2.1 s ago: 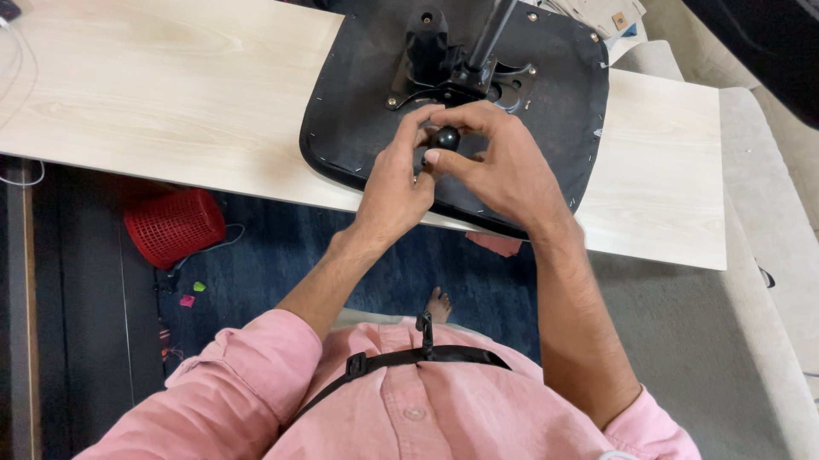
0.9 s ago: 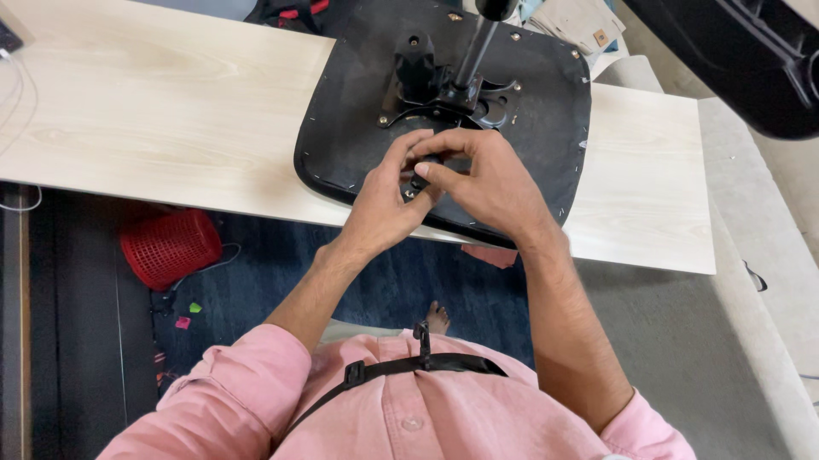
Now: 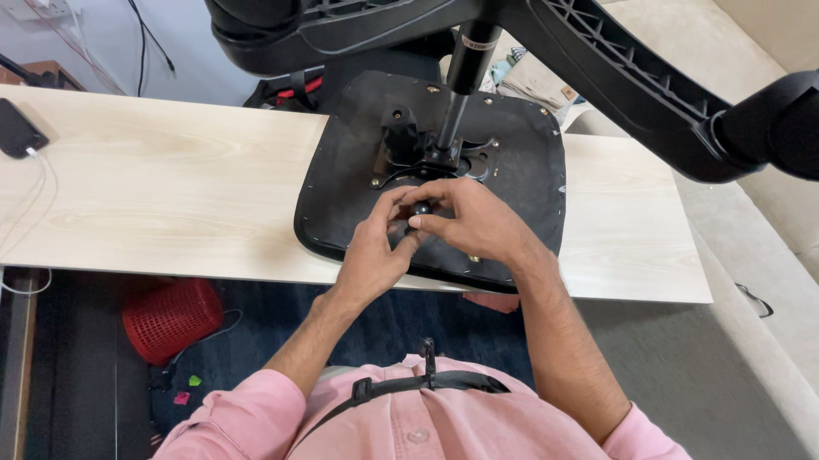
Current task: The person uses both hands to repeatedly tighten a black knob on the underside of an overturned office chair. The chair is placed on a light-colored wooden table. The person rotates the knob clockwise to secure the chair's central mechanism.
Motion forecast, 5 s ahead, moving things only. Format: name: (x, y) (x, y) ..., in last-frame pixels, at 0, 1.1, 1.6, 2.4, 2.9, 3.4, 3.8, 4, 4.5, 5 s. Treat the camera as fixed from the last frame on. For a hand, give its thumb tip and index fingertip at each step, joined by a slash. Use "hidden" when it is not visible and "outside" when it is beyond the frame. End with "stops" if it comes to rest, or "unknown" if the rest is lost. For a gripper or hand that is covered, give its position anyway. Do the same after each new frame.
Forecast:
right hand: (412, 224)/(405, 204) (411, 223)/(394, 204) (414, 219)/(406, 200) (410, 216)/(405, 191) (413, 223)/(406, 199) (411, 220)/(405, 202) (407, 225)/(402, 201) (419, 225)/(426, 211) (406, 226)/(406, 196) (406, 217)/(401, 188)

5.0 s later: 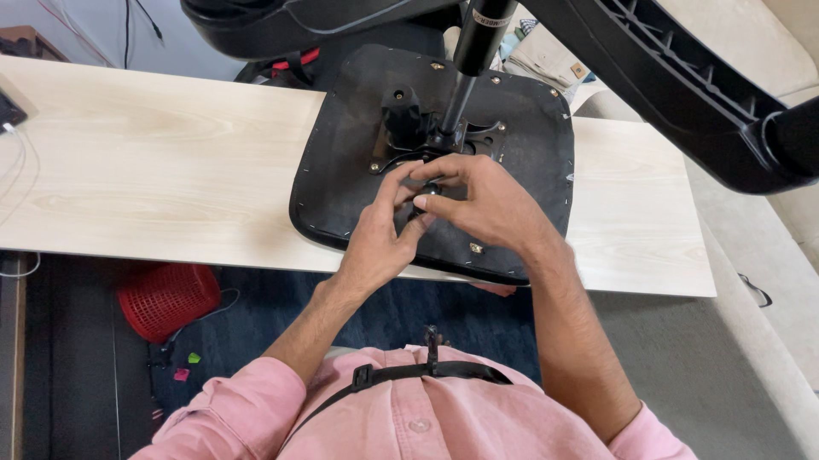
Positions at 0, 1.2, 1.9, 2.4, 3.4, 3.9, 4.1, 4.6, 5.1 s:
right hand: (414, 201)/(410, 171) (425, 202)/(433, 183) (429, 201)/(431, 188) (427, 203)/(445, 191) (417, 200)/(406, 168) (418, 193)/(409, 171) (423, 198)/(436, 185) (412, 203)/(408, 169) (419, 199)/(410, 178)

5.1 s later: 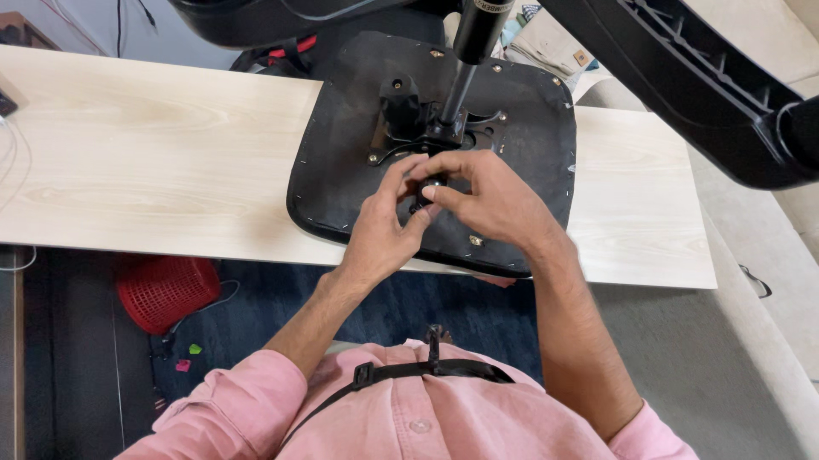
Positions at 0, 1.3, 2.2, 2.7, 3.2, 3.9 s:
left hand: (436, 210)/(425, 156) (429, 202)/(409, 146) (450, 218)/(425, 156) (442, 213)/(426, 169) (437, 205)/(426, 155) (444, 213)/(427, 160)
right hand: (418, 193)/(409, 173) (420, 196)/(413, 166) (429, 196)/(438, 186) (430, 197)/(435, 172) (428, 197)/(417, 175) (425, 196)/(429, 184)

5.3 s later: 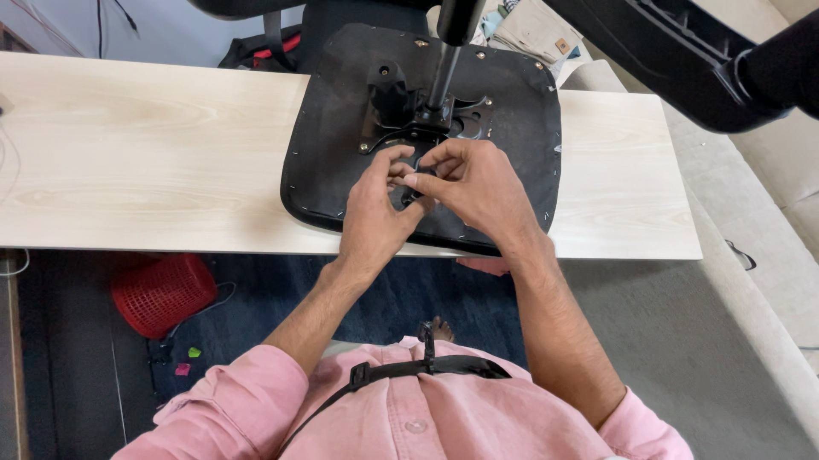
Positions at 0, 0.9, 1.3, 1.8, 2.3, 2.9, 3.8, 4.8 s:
left hand: (431, 201)/(411, 151) (441, 202)/(409, 147) (444, 206)/(419, 143) (437, 202)/(416, 148) (423, 193)/(415, 140) (439, 203)/(414, 147) (429, 200)/(408, 142) (432, 194)/(416, 131)
right hand: (424, 187)/(436, 177) (423, 177)/(429, 169) (423, 187)/(431, 170) (420, 183)/(429, 171) (410, 184)/(408, 158) (418, 184)/(419, 161) (425, 180)/(439, 169) (411, 180)/(409, 152)

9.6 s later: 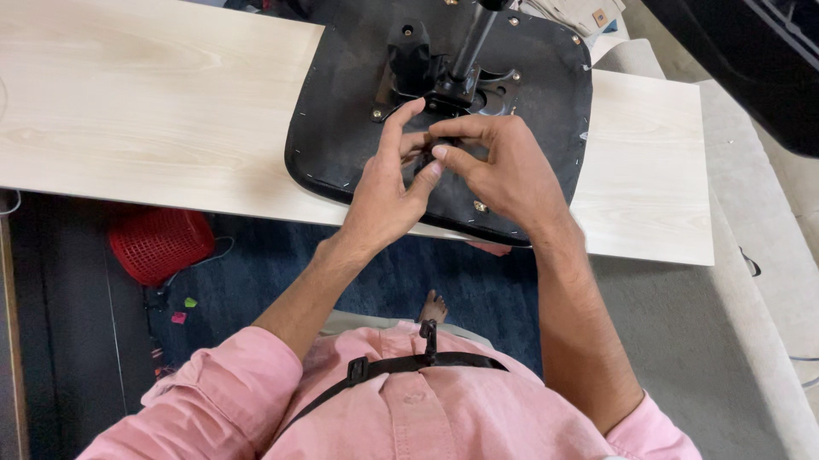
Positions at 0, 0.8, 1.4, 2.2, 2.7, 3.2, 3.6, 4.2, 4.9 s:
left hand: (445, 166)/(420, 98) (435, 173)/(427, 99) (451, 170)/(440, 125) (448, 166)/(440, 128) (442, 174)/(421, 142) (448, 171)/(432, 137) (441, 166)/(417, 116) (448, 168)/(426, 132) (442, 157)/(427, 121)
right hand: (428, 147)/(428, 123) (423, 158)/(425, 130) (424, 141)/(437, 131) (427, 144)/(432, 120) (432, 148)/(417, 122) (445, 156)/(418, 119) (421, 154)/(411, 134) (428, 150)/(430, 130) (424, 141)/(423, 118)

